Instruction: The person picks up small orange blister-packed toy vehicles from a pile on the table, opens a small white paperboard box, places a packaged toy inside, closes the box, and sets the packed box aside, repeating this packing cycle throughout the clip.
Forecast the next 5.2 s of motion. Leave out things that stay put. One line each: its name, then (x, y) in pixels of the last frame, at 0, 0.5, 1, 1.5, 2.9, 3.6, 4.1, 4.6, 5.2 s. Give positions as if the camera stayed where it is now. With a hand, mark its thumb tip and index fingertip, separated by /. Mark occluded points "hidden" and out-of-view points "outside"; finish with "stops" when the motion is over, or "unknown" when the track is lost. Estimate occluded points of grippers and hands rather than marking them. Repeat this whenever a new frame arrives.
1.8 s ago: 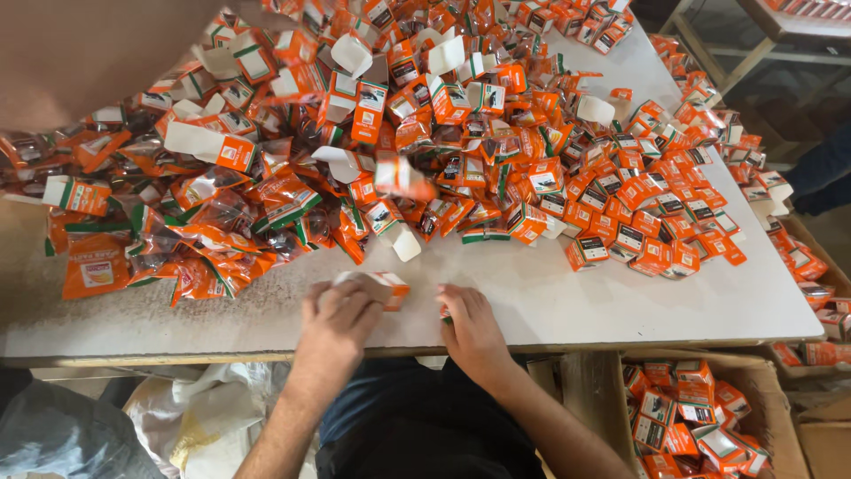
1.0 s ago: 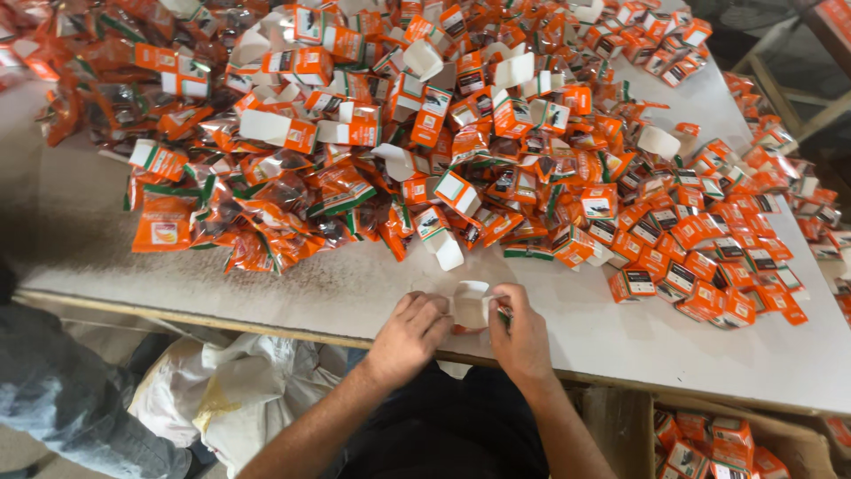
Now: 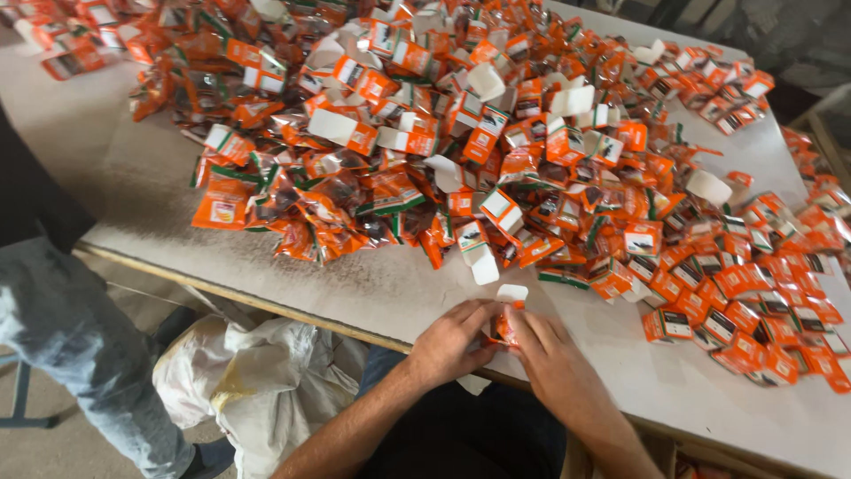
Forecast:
small orange and white box: (505, 326) (497, 335) (499, 330) (498, 328) (504, 338) (635, 327) stops
orange toy packet: (507, 323) (495, 339) hidden hidden hidden hidden hidden hidden hidden
small orange and white box: (503, 213) (503, 213) (503, 213) (503, 213) (503, 213) (503, 213) (498, 223) (455, 300) (463, 307)
left hand: (495, 352)/(503, 307) (483, 361)/(496, 317) (475, 366)/(489, 336) (479, 365)/(486, 339) (472, 371)/(488, 340) (468, 359)/(476, 322) (464, 302)/(457, 252) (454, 330)/(453, 290) (455, 339)/(449, 307)
right hand: (513, 354)/(514, 312) (502, 332)/(505, 320) (487, 362)/(497, 337) (493, 354)/(499, 333) (492, 360)/(499, 341) (532, 314)/(535, 298) (516, 256)/(513, 247) (494, 267)/(494, 253) (498, 333)/(515, 300)

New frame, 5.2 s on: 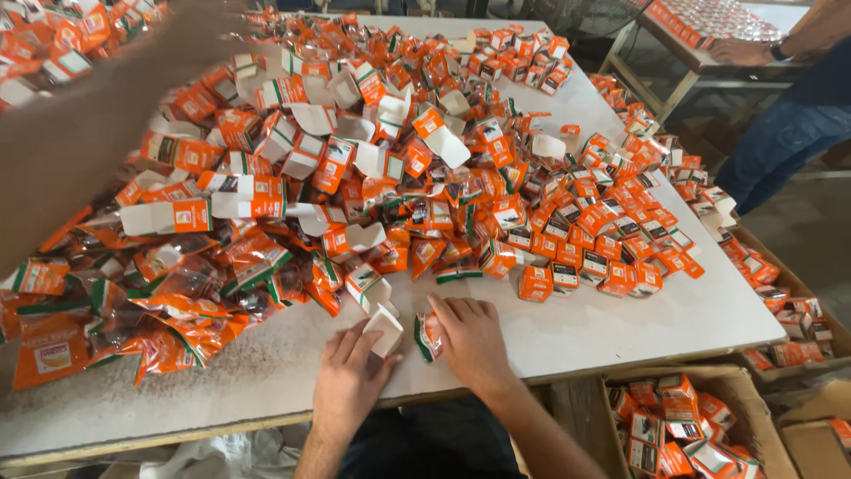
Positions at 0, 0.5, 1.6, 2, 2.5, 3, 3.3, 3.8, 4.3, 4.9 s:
small orange and white box: (382, 334) (374, 338) (410, 361) (411, 351) (405, 350) (404, 334) (410, 339) (411, 352) (397, 362) (398, 364)
orange toy packet: (428, 335) (433, 345) (460, 339) (471, 337) (407, 359) hidden hidden hidden hidden hidden
left hand: (394, 359)/(375, 333) (401, 361)/(374, 357) (410, 392)/(396, 366) (413, 377)/(405, 333) (413, 379)/(402, 336) (406, 373)/(401, 344) (403, 373)/(407, 342) (411, 372)/(400, 358) (398, 384)/(391, 353) (390, 388)/(391, 366)
right hand: (430, 336)/(433, 300) (427, 361)/(420, 342) (435, 343)/(429, 330) (457, 357)/(473, 317) (426, 374)/(410, 344) (406, 363)/(407, 339) (431, 348)/(426, 319) (418, 358)/(418, 325) (401, 371)/(402, 347) (400, 383)/(397, 363)

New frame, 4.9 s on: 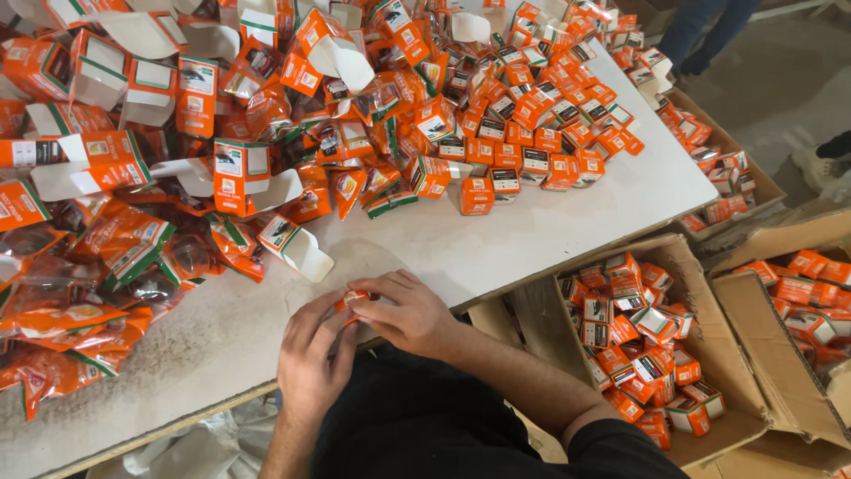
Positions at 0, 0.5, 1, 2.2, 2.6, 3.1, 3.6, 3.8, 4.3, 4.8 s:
small orange and white box: (354, 303) (355, 305) (470, 186) hidden hidden hidden hidden hidden hidden hidden
small orange and white box: hidden hidden hidden (317, 299) (318, 295) (344, 295) (369, 295) (364, 298) (356, 274) (349, 284)
orange toy packet: hidden hidden hidden (376, 219) (377, 281) (398, 281) (393, 273) (399, 267) (414, 254) (356, 280)
left hand: (353, 327)/(348, 307) (353, 330)/(349, 312) (348, 333)/(328, 301) (342, 319)/(283, 291) (344, 313)/(309, 285) (362, 313)/(325, 289) (360, 329)/(347, 299) (345, 321)/(342, 310) (362, 296)/(338, 262) (367, 305)/(343, 255)
right hand: (361, 320)/(352, 303) (365, 329)/(354, 311) (459, 203)/(465, 179) (388, 202)/(384, 193) (377, 308)/(372, 271) (399, 281)/(388, 271) (380, 279)/(383, 265) (382, 279)/(378, 269) (409, 279)/(408, 226) (364, 297)/(348, 269)

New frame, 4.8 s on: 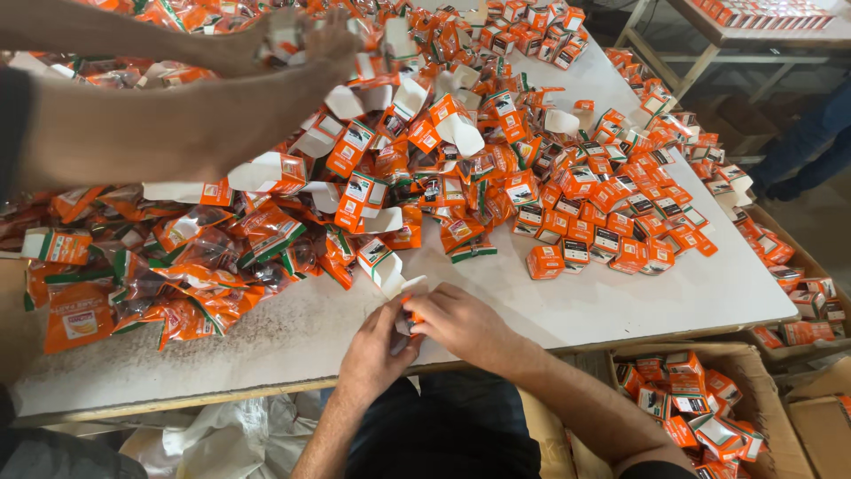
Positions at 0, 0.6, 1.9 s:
left hand: (415, 345)/(406, 292) (413, 342)/(400, 301) (412, 349)/(398, 331)

